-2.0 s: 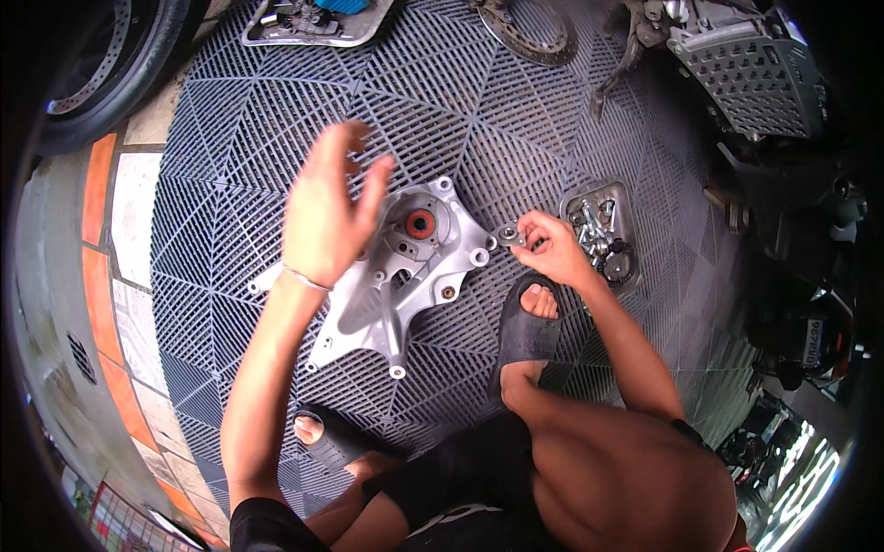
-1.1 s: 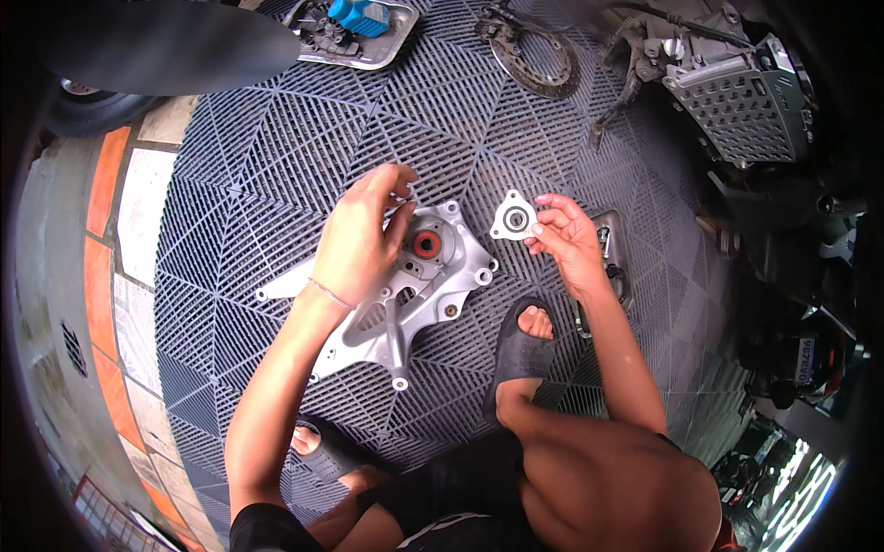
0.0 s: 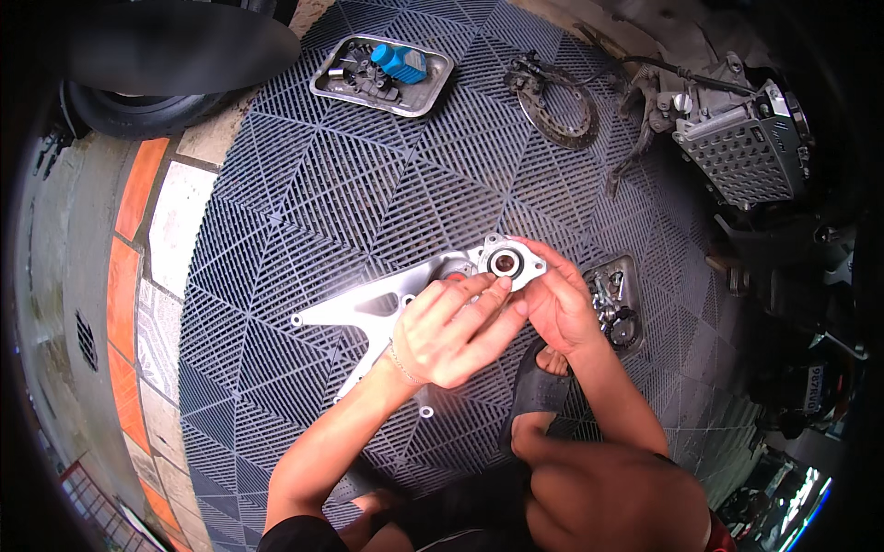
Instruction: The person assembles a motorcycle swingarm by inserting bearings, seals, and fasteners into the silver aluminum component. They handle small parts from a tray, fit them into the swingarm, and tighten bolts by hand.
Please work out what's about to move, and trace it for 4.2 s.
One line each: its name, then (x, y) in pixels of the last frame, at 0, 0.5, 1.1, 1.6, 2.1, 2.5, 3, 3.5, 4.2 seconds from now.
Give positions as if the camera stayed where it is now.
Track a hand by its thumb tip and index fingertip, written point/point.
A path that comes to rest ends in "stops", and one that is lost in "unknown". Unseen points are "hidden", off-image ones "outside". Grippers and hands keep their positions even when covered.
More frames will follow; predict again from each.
triangular silver bearing housing: (506, 262) (469, 274) (459, 284) stops
left hand: (496, 322)/(515, 298) (448, 321)/(428, 304) (456, 346)/(452, 327) (473, 342)/(456, 321) (474, 347)/(454, 323) (471, 348)/(451, 315) (472, 348)/(451, 310) (480, 353)/(453, 309) (471, 357)/(450, 311)
right hand: (540, 262)/(512, 238) (487, 266)/(478, 261) (473, 268)/(468, 267) (472, 267)/(463, 261) (474, 264)/(467, 259) (478, 269)/(477, 231) (472, 272)/(484, 241) (472, 272)/(483, 246) (465, 256)/(471, 231)

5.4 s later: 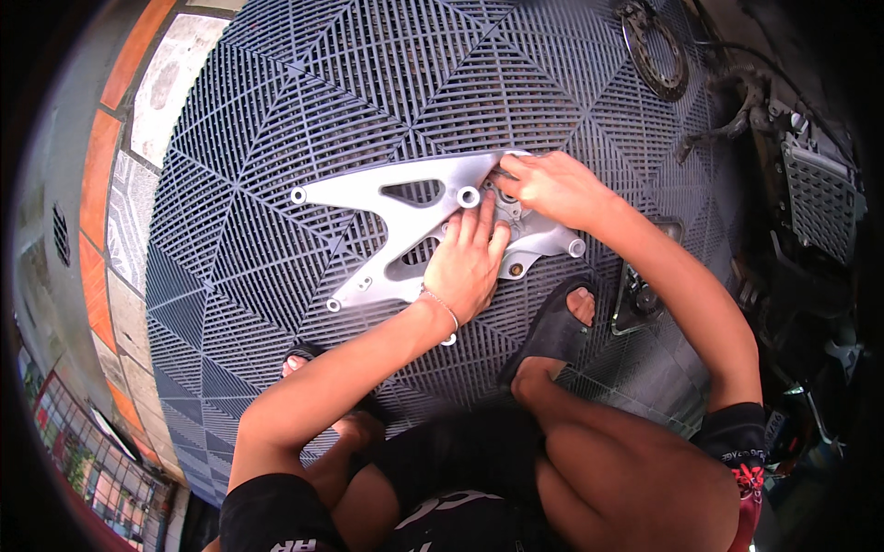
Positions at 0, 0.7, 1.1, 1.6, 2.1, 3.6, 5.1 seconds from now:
triangular silver bearing housing: (506, 196) (505, 191) (506, 190) (509, 192) (503, 198) (541, 206) (549, 229)
left hand: (487, 273)/(494, 221) (486, 276)/(493, 223) (491, 281)/(506, 230) (501, 284)/(509, 237) (496, 277)/(491, 246) (506, 239)/(480, 220) (531, 256)/(502, 208)
right hand: (519, 193)/(512, 183) (574, 183)/(569, 161) (526, 176)/(545, 152) (532, 191)/(525, 175) (522, 200)/(507, 179) (568, 199)/(545, 176) (587, 214)/(563, 201)

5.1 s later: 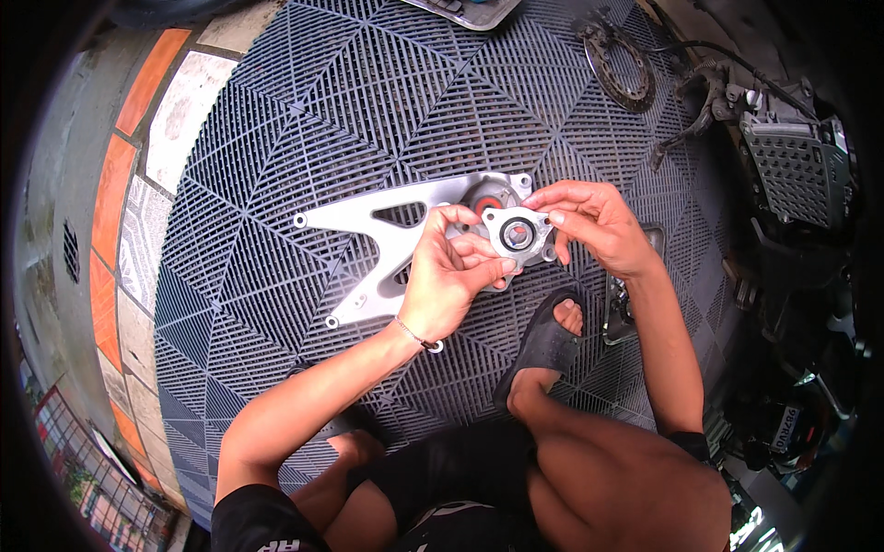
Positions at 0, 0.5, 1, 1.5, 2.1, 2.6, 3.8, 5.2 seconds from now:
triangular silver bearing housing: (518, 235) (522, 232) (523, 192) (491, 212) stops
left hand: (505, 261)/(476, 221) (508, 259)/(485, 210) (497, 229)/(538, 188) (455, 279)/(474, 253) (491, 284)/(482, 233) (506, 293)/(483, 230) (511, 287)/(486, 229) (499, 290)/(481, 235)
right hand: (551, 217)/(528, 208) (551, 216)/(530, 204) (537, 187)/(531, 167) (494, 213)/(479, 194) (517, 212)/(507, 198) (513, 204)/(509, 195) (508, 200)/(507, 192) (509, 190)/(524, 153)

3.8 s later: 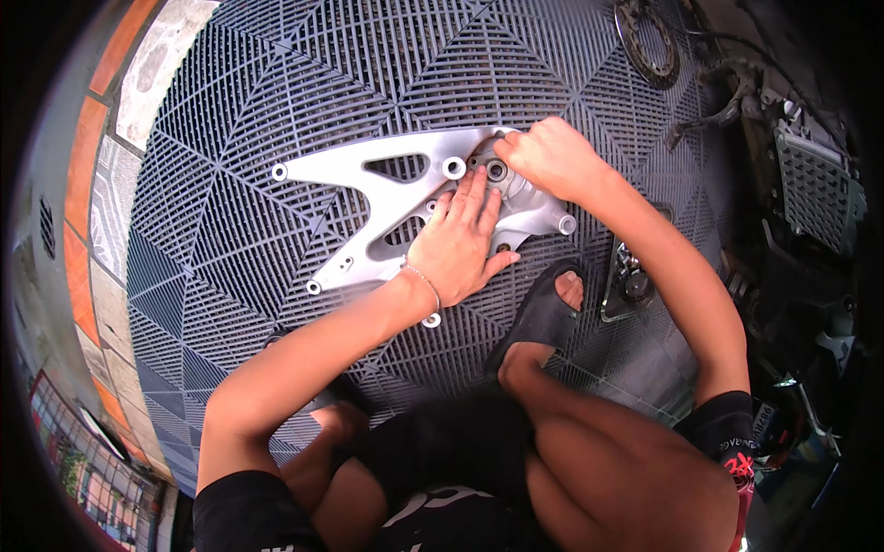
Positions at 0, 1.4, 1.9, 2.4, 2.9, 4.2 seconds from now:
silver aluminum swingarm: (416, 197) (416, 197) (415, 195) (415, 197) (418, 193) (501, 184)
triangular silver bearing housing: (496, 170) (497, 171) (496, 178) (495, 180) (495, 172) (547, 170)
left hand: (515, 256)/(491, 189) (501, 257)/(484, 195) (491, 268)/(483, 207) (482, 267)/(478, 218) (476, 267)/(468, 201) (551, 308)/(557, 268)
right hand: (518, 160)/(517, 152) (520, 150)/(541, 112) (508, 165)/(526, 154) (506, 170)/(521, 154) (542, 178)/(562, 151) (641, 261)/(644, 250)

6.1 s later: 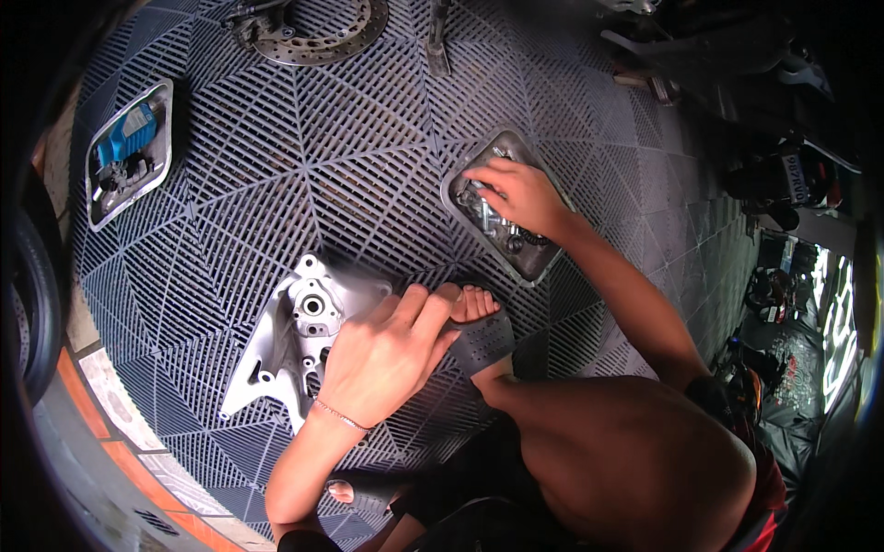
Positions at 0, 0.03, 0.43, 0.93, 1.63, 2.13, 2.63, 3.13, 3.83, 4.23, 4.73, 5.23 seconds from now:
black slotted sensor ring: hidden hidden (544, 211) (544, 211) (544, 211) (540, 207) (537, 211) (554, 187) (517, 174) stops
small dark bolt: hidden hidden (494, 164) (478, 255) (434, 288) (439, 317) (437, 328) (430, 327) (442, 319) (425, 335) (402, 354) (379, 374)
small dark bolt: hidden hidden hidden hidden hidden hidden hidden hidden (520, 218) (529, 213) (492, 229) (390, 355)
left hand: (451, 337)/(443, 300) (451, 337)/(444, 300) (457, 333)/(451, 295) (431, 275)/(444, 260) (432, 292)/(442, 284) (457, 318)/(463, 307) (461, 323)/(471, 320) (452, 320)/(463, 316) (466, 317)/(473, 316) (479, 305)/(487, 303) (471, 302)/(485, 303) (382, 364)/(393, 357)
right hand: (487, 192)/(477, 179) (481, 194)/(470, 179) (494, 171)/(493, 162) (487, 261)/(480, 252) (511, 232)/(496, 217) (535, 216)/(524, 201) (541, 209)/(533, 182) (567, 183)/(577, 182) (520, 214)/(533, 209) (527, 213)/(535, 205) (506, 231)/(496, 225) (404, 360)/(374, 354)

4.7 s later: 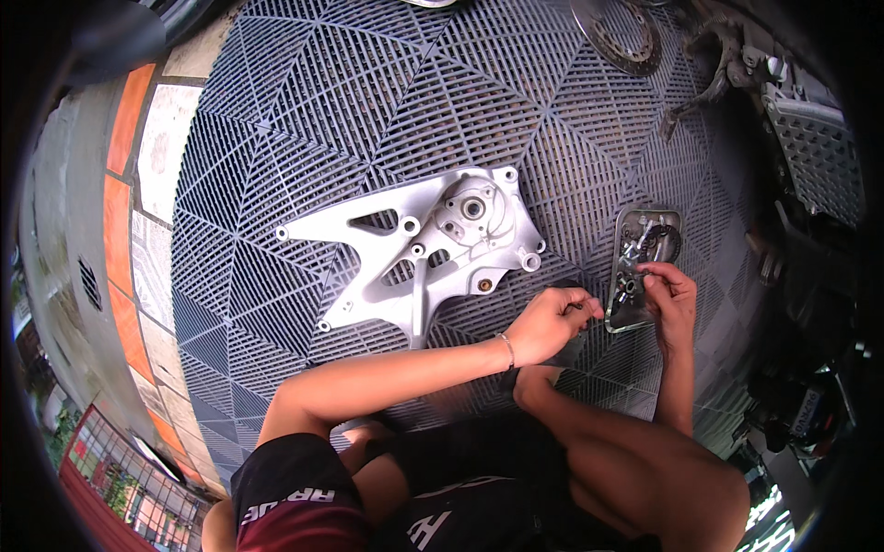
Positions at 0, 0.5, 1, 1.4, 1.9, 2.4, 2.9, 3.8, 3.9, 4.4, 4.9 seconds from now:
small dark bolt: (507, 306) (488, 307) (462, 261) (452, 251) (462, 248) (490, 248) (480, 188) (499, 200) stops
small dark bolt: (637, 269) (538, 296) (477, 197) (487, 186) (499, 173) (564, 203) (591, 211) (636, 226) (634, 224) (561, 190) (551, 192)
left hand: (593, 307)/(597, 316) (519, 300)/(527, 302) (438, 271)/(449, 272) (411, 273)/(419, 271) (435, 288)/(440, 265) (478, 270)/(482, 262) (491, 210)/(493, 170) (508, 261)/(518, 234) (504, 256)/(514, 231) (500, 251)/(510, 226) (497, 245)/(510, 222)
right hand: (646, 278)/(640, 269) (541, 309)/(529, 286) (482, 204)/(483, 192) (476, 203)/(472, 192) (499, 182)/(498, 167) (561, 216)/(560, 199) (643, 257)/(639, 239) (642, 236)/(637, 220) (641, 236)/(635, 219) (570, 203)/(563, 186) (558, 203)/(554, 190)

